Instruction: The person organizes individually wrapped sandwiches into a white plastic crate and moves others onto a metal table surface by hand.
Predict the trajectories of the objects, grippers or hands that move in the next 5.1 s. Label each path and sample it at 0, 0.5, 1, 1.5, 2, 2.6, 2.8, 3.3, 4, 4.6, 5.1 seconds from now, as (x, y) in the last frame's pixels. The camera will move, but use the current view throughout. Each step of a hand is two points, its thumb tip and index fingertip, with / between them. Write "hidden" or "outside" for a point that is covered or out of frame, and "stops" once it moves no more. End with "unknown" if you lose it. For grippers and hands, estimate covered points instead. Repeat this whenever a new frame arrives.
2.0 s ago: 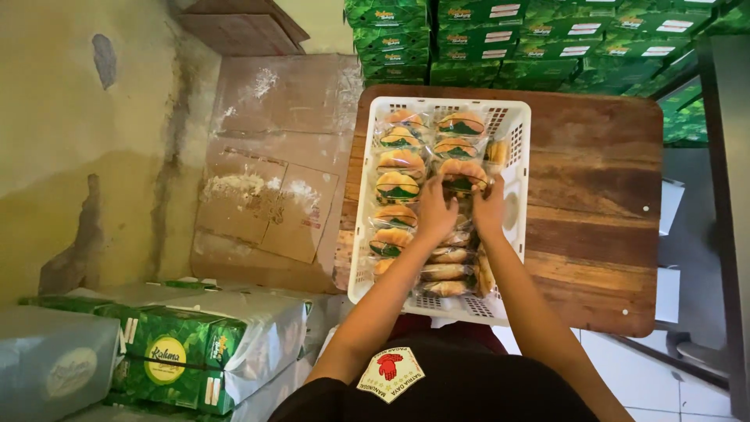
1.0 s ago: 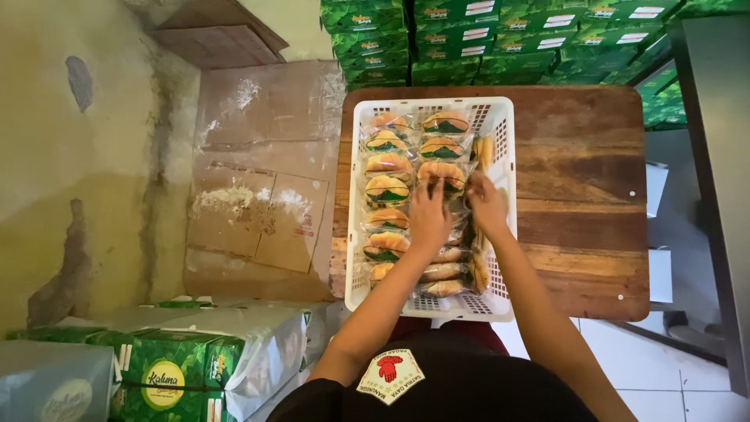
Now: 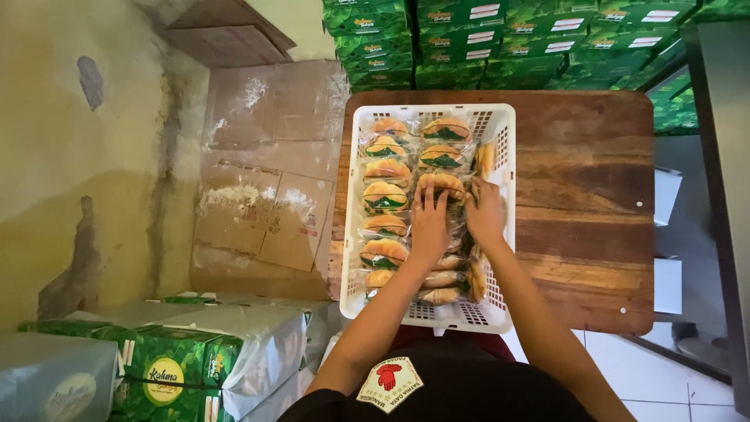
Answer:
wrapped bun with green label: hidden hidden hidden outside outside outside outside outside (676, 205) (474, 225) (445, 223)
left hand: (448, 222)/(445, 193) (479, 247)/(477, 218) (482, 187)/(484, 161) (473, 173)/(469, 159) (531, 170)/(538, 139) (686, 211)/(688, 207) (736, 205)/(744, 177) outside/(745, 176) (605, 189)/(604, 183) (441, 217)/(438, 215) (438, 238)/(437, 219)
right hand: (467, 198)/(472, 180) (503, 227)/(513, 193) (503, 226)/(512, 192) (507, 226)/(516, 191) (509, 218)/(525, 195) outside outside outside (690, 206)/(676, 196) (472, 218)/(481, 207) (451, 223)/(465, 221)

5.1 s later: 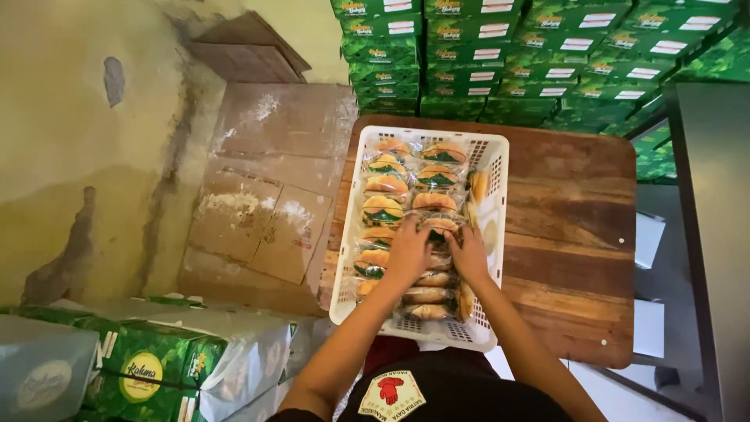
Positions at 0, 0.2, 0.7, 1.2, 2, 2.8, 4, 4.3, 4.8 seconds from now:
left hand: (430, 245)/(430, 227) (428, 259)/(431, 229) (425, 250)/(436, 211) (424, 251)/(436, 208) (355, 228)/(344, 212) (354, 225)/(354, 222) (356, 221)/(353, 221) (356, 223)/(353, 225) (348, 223)/(346, 220)
right hand: (444, 234)/(458, 233) (441, 237)/(458, 227) (437, 235)/(463, 211) (440, 244)/(455, 232) (493, 242)/(508, 210) (492, 241)/(508, 210) (489, 233)/(497, 240) (490, 238)/(495, 234) (484, 235)/(497, 227)

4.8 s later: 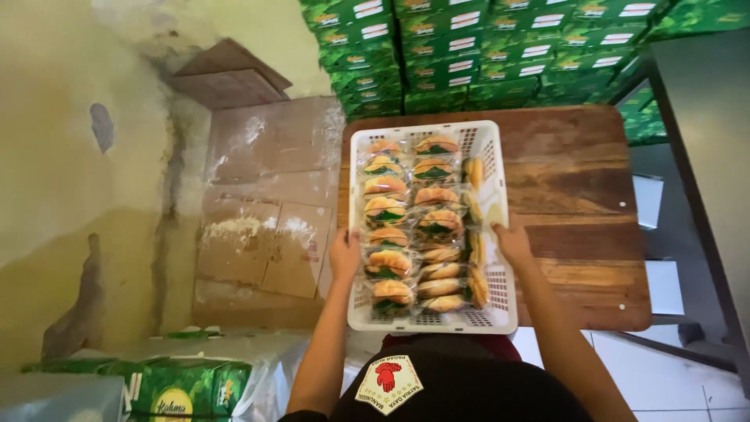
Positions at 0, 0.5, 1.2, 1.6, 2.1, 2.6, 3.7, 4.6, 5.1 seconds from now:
white plastic crate: (429, 225) (445, 214) (445, 214) (445, 214) (445, 214) (445, 214) (445, 214) (445, 214) (450, 227)
wrapped bun with green label: hidden outside outside outside outside outside (479, 249) (468, 247) (461, 247)
left hand: (355, 234)/(353, 231) (334, 228)/(331, 223) (670, 137)/(692, 119) outside outside outside (466, 269)/(450, 249) (460, 270)/(462, 251) (380, 247)/(362, 237)
right hand: (492, 223)/(503, 212) (518, 229)/(513, 230) outside outside outside outside (482, 249)/(492, 239) (478, 250)/(494, 225) (481, 251)/(479, 242)

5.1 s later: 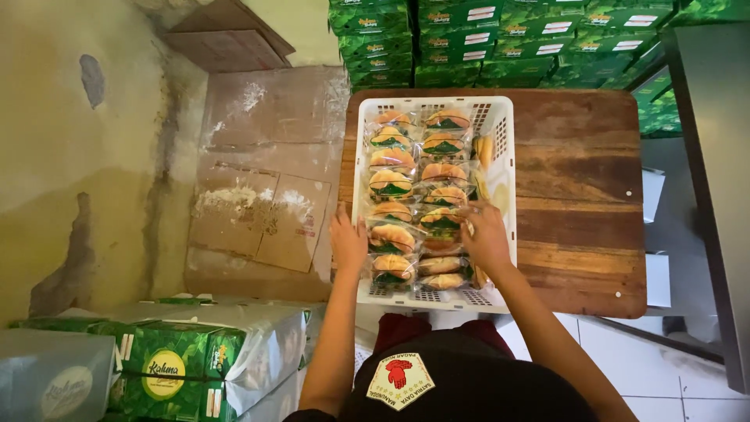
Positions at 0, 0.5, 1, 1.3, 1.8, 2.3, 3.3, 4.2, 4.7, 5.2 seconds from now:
white plastic crate: (434, 202) (438, 201) (436, 200) (432, 202) (422, 202) (414, 203) (433, 195) stops
wrapped bun with green label: hidden hidden hidden hidden hidden outside outside (722, 186) (549, 197) (458, 238)
left hand: (361, 216)/(343, 205) (365, 215)/(354, 209) (364, 216)/(355, 214) (361, 216)/(355, 215) (351, 218)/(348, 219) (342, 213)/(339, 214) (695, 227)/(712, 225) (615, 187)/(587, 183) (486, 206)/(483, 197) (422, 252)/(417, 248)
right hand: (462, 227)/(461, 217) (460, 197)/(461, 194) (446, 157)/(453, 153) (450, 142)/(455, 119) (465, 181)/(467, 164) (510, 210)/(514, 189) outside (675, 213)/(655, 208) (546, 218)/(546, 203) (466, 245)/(469, 240)

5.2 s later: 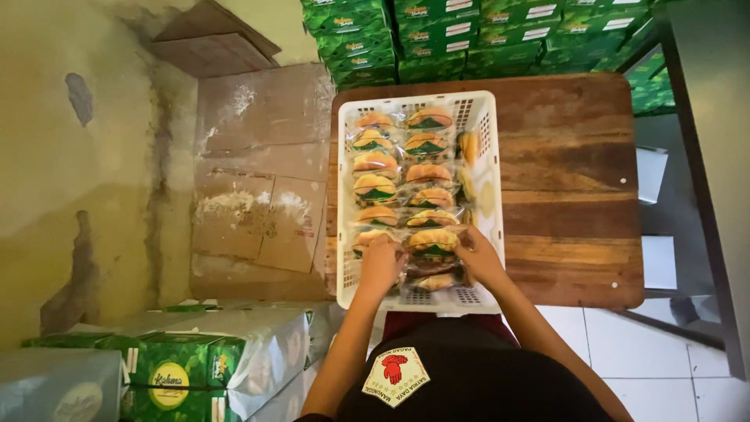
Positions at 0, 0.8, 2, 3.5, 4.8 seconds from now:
left hand: (407, 257)/(402, 253) (426, 271)/(415, 244) (436, 276)/(435, 233) (437, 268)/(431, 228) (436, 269)/(432, 230)
right hand: (451, 246)/(455, 240) (452, 256)/(453, 245) (477, 270)/(472, 245) (466, 272)/(460, 268) (467, 275)/(462, 272)

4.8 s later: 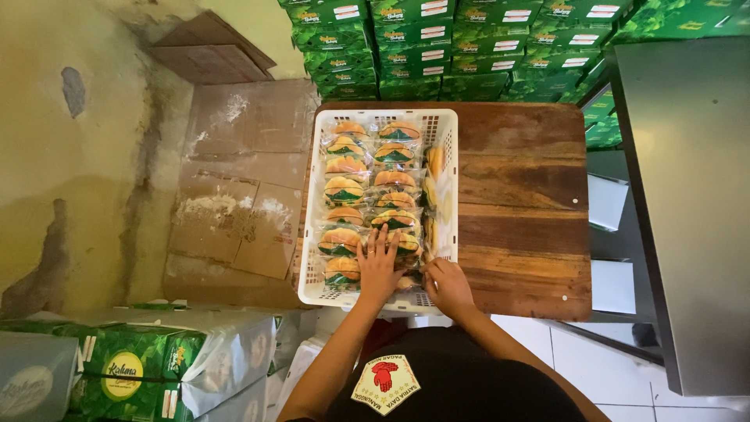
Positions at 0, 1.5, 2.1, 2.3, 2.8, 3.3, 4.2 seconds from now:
wrapped bun with green label: hidden hidden outside outside outside outside (530, 244)
left hand: (401, 271)/(399, 232) (411, 268)/(410, 241) (402, 228)/(383, 212) (404, 213)/(386, 193) (588, 184)/(591, 158) (611, 232)/(617, 215) (541, 218)/(531, 204)
right hand: (428, 276)/(423, 273) (427, 274)/(424, 271) (462, 262)/(458, 255) (518, 258)/(513, 242) (716, 242)/(734, 231) outside (562, 229)/(549, 231)

